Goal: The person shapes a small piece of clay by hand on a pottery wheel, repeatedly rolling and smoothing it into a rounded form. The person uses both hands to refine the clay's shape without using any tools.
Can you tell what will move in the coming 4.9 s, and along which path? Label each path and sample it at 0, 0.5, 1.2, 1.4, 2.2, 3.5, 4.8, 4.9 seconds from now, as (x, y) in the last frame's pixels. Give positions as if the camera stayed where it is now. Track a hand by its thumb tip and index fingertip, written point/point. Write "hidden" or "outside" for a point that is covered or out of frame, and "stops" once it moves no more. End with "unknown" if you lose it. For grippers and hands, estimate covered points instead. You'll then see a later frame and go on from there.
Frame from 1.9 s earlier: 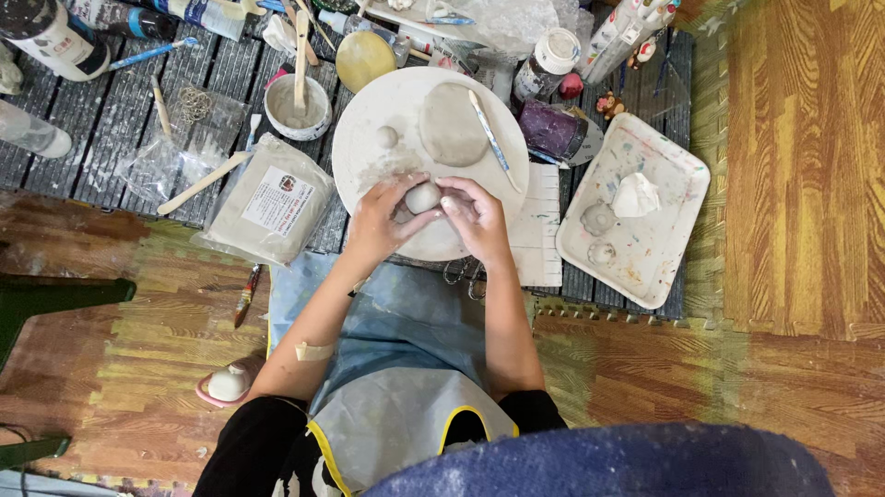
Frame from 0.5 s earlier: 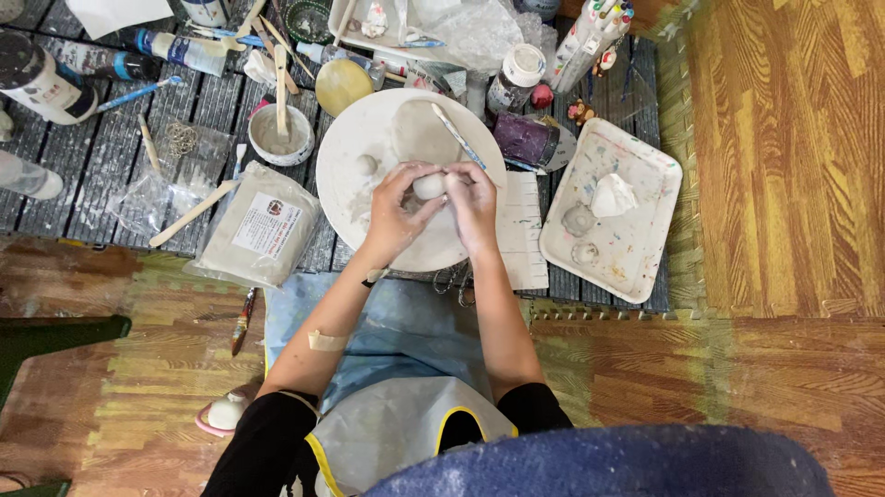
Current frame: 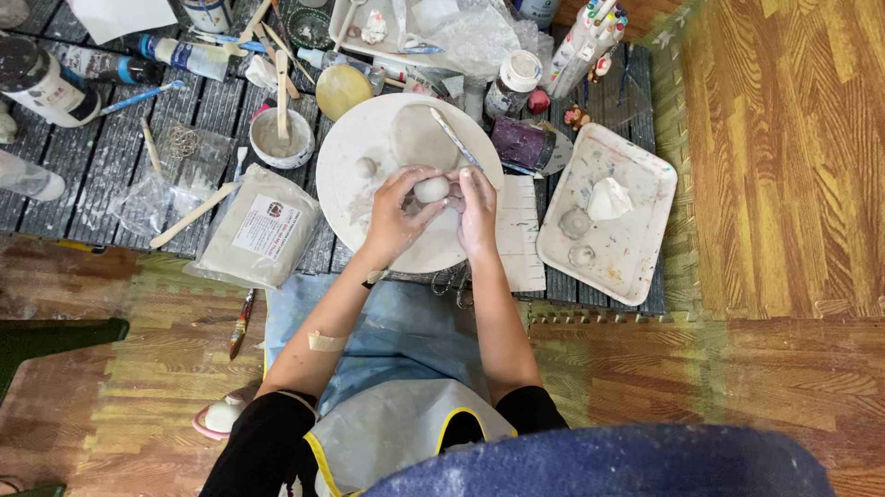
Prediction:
egg-shaped lump of gray clay: (431, 191) (427, 185) (428, 186) (417, 179) (426, 180) (433, 188) (398, 190) (395, 192)
left hand: (445, 207)/(436, 175) (439, 201)/(428, 169) (440, 203)/(430, 170) (431, 193)/(420, 162) (429, 198)/(423, 158) (444, 209)/(433, 166) (415, 186)/(411, 182) (413, 187)/(408, 183)
right hand: (465, 174)/(454, 176) (449, 179)/(442, 177) (465, 177)/(451, 184) (455, 176)/(445, 178) (429, 188)/(432, 155) (452, 175)/(438, 162) (444, 183)/(435, 178) (446, 182)/(436, 178)

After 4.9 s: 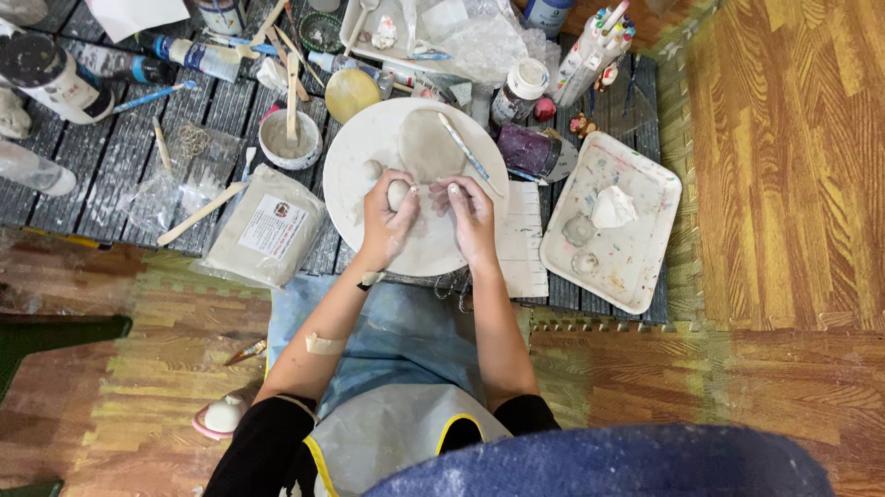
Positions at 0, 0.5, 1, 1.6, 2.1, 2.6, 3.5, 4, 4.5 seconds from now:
egg-shaped lump of gray clay: (398, 195) (402, 202) (420, 198) (440, 182) (435, 186) (435, 186) (354, 168) (362, 162) (419, 185)
left hand: (416, 190)/(412, 186) (416, 198)/(423, 193) (414, 188)/(422, 160) (437, 201)/(430, 172) (438, 203)/(436, 170) (438, 202)/(435, 170) (343, 173)/(352, 150) (370, 173)/(355, 147) (428, 204)/(419, 168)
right hand: (450, 186)/(440, 182) (450, 188)/(441, 184) (414, 218)/(414, 184) (443, 194)/(447, 162) (455, 188)/(450, 162) (469, 180)/(444, 165) (398, 219)/(403, 206) (416, 208)/(422, 207) (440, 200)/(444, 196)

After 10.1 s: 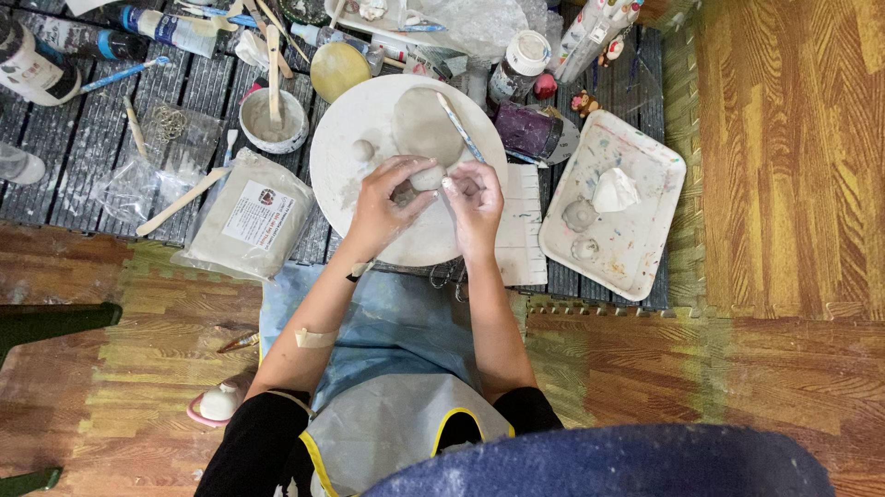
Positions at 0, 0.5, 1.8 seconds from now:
right hand: (444, 184)/(460, 165) (451, 188)/(452, 170) (467, 183)/(455, 173)

